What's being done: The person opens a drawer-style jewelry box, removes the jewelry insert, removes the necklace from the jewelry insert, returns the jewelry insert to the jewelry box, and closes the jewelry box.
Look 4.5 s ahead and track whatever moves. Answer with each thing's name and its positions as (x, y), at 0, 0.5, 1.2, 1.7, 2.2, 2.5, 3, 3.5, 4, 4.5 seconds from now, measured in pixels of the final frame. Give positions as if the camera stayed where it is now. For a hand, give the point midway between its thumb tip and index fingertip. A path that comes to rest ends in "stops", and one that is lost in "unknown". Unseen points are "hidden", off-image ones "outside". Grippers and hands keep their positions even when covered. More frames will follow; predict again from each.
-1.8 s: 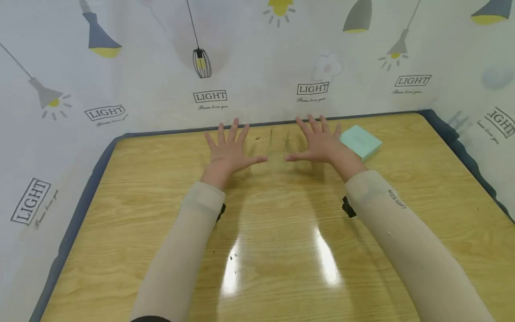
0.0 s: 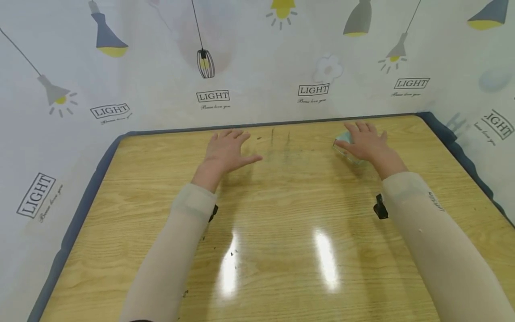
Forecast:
light blue drawer-style jewelry box: (354, 147) (354, 145) (352, 146) (350, 148) (342, 150) (335, 152) (324, 157) (313, 158) (304, 159) (299, 158)
left hand: (256, 145) (255, 149) (255, 152) (257, 152) (263, 152) (266, 153) (268, 152) (271, 150) (274, 155) (273, 155)
right hand: (336, 133) (349, 135) (351, 139) (347, 141) (340, 143) (333, 146) (322, 146) (312, 149) (303, 151) (293, 154)

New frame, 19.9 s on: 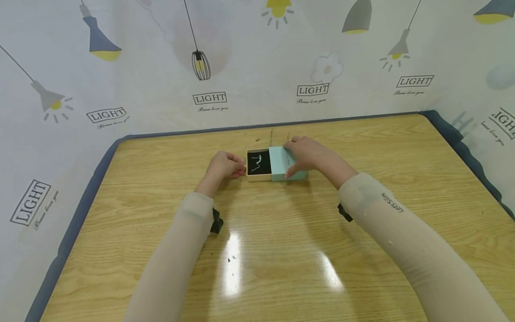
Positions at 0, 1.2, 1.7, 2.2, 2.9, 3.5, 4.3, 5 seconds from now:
left hand: (245, 165) (243, 166) (243, 166) (243, 166) (242, 162) (247, 153) (258, 158) (259, 162)

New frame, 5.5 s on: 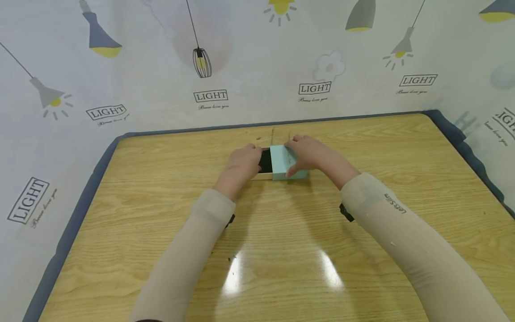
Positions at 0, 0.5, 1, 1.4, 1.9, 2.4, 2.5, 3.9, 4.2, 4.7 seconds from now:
left hand: (261, 161) (261, 161) (261, 161) (262, 161) (261, 161) (262, 161) (262, 160) (263, 155) (262, 153) (258, 148)

